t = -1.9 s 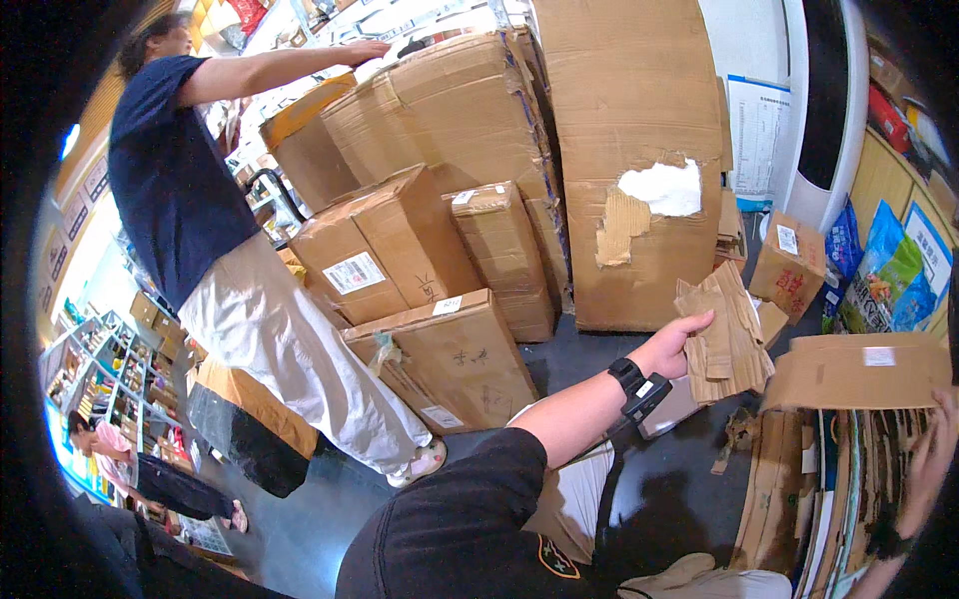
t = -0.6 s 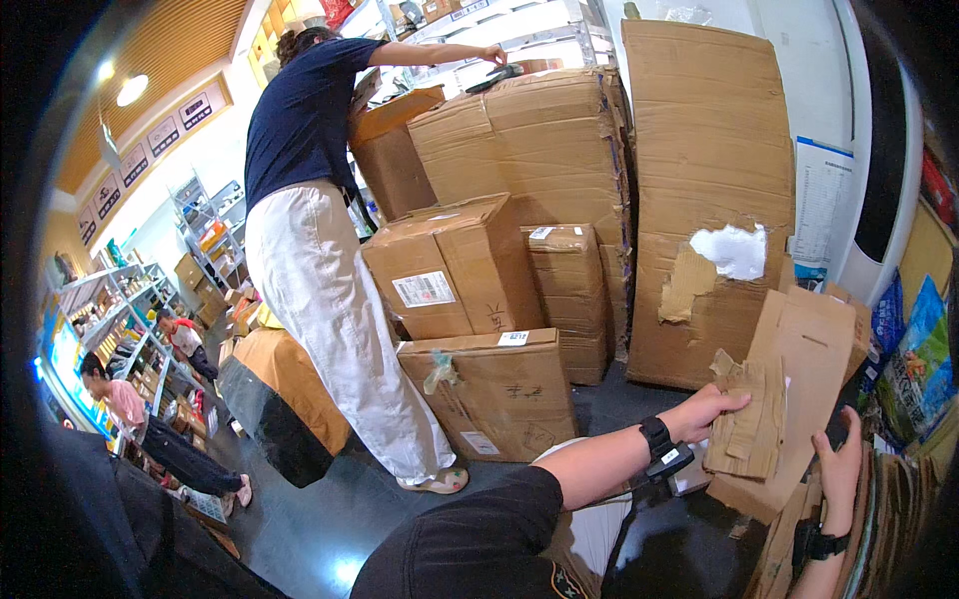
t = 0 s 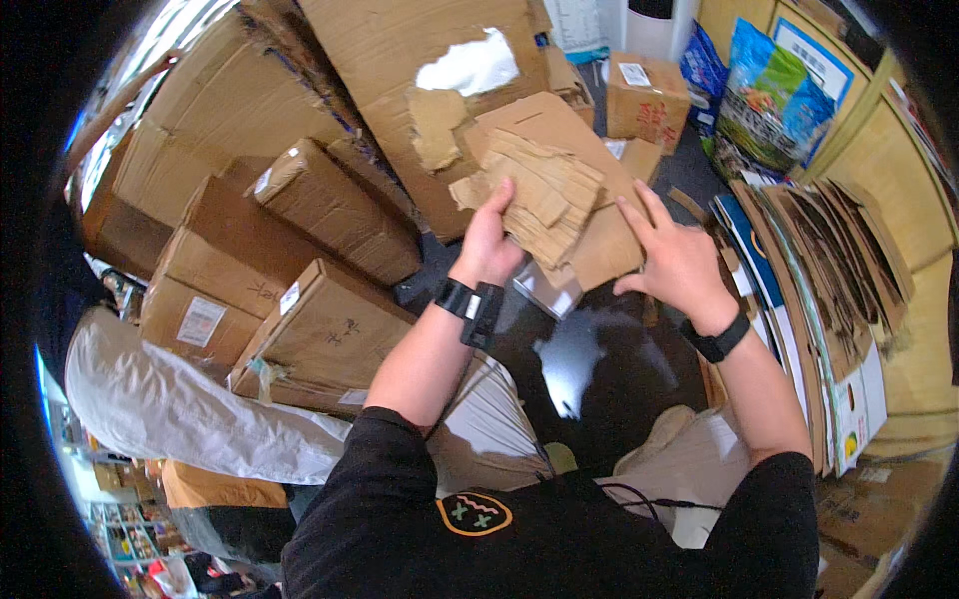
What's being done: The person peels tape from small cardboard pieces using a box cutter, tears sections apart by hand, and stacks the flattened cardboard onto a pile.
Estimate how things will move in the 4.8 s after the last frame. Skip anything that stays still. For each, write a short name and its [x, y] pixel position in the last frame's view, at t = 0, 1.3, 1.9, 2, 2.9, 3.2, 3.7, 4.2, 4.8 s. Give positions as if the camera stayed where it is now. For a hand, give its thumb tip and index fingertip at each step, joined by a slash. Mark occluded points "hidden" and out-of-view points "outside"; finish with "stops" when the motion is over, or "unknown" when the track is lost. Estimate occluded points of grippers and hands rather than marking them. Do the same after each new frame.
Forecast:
bundle of torn cardboard scraps: [536, 195] [529, 187] [527, 194] [474, 169] hidden hidden [641, 174] [642, 167] [667, 239]
flattened brown box with white label: [577, 187] [639, 138] [575, 157] [554, 184] [611, 196] [671, 219] [694, 247] [697, 236] [677, 249]
light blue box cutter: hidden hidden hidden hidden hidden [741, 320] [741, 315] [740, 310] [679, 319]
left hand: [509, 179]/[529, 174] [503, 175]/[509, 172] [526, 183]/[504, 169] [522, 180]/[483, 162] [569, 185]/[566, 176] [642, 213]/[636, 198] [664, 221]/[665, 204] [655, 202]/[659, 194] [694, 197]/[679, 218]
right hand: [628, 288]/[632, 206] [720, 185]/[711, 182] [681, 233]/[664, 203] [671, 256]/[630, 231] [660, 265]/[668, 243] [702, 274]/[693, 265] [715, 277]/[715, 242] [720, 274]/[716, 240] [686, 255]/[653, 272]

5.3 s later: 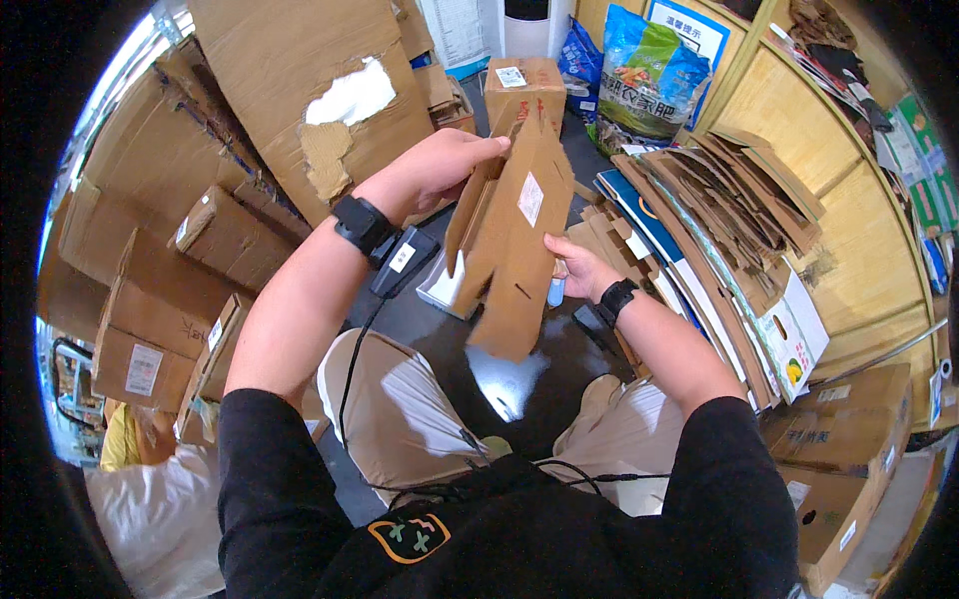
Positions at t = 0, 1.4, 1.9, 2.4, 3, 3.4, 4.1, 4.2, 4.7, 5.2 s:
flattened brown box with white label: [517, 228] [779, 191] [782, 180] stops
light blue box cutter: [556, 289] hidden hidden [581, 243] [595, 263] hidden hidden hidden hidden hidden
crumpled wad of packing tape: [552, 259] [552, 259] [552, 259] [552, 259] [552, 259] [552, 261] [499, 168] [509, 161] [519, 171] [497, 177]
small strip of brown tape: hidden hidden hidden [554, 226] [469, 215] [424, 227] [474, 209] [499, 214] [494, 218] [500, 240]
left hand: [505, 145]/[498, 170] [507, 224]/[513, 227] [509, 216]/[514, 224] [526, 227]/[530, 220] [472, 214]/[477, 217] [430, 221]/[431, 225] [477, 211]/[475, 212] [500, 217]/[498, 218] [502, 224]/[512, 230] [499, 217]/[505, 226]
right hand: [547, 232]/[521, 235] [756, 179]/[772, 188] [788, 169]/[781, 171] [550, 191]/[550, 211] [569, 207]/[573, 224] [554, 292]/[556, 292] [527, 201]/[524, 195] [531, 202]/[530, 198] [513, 238]/[505, 226] [512, 242]/[510, 221]

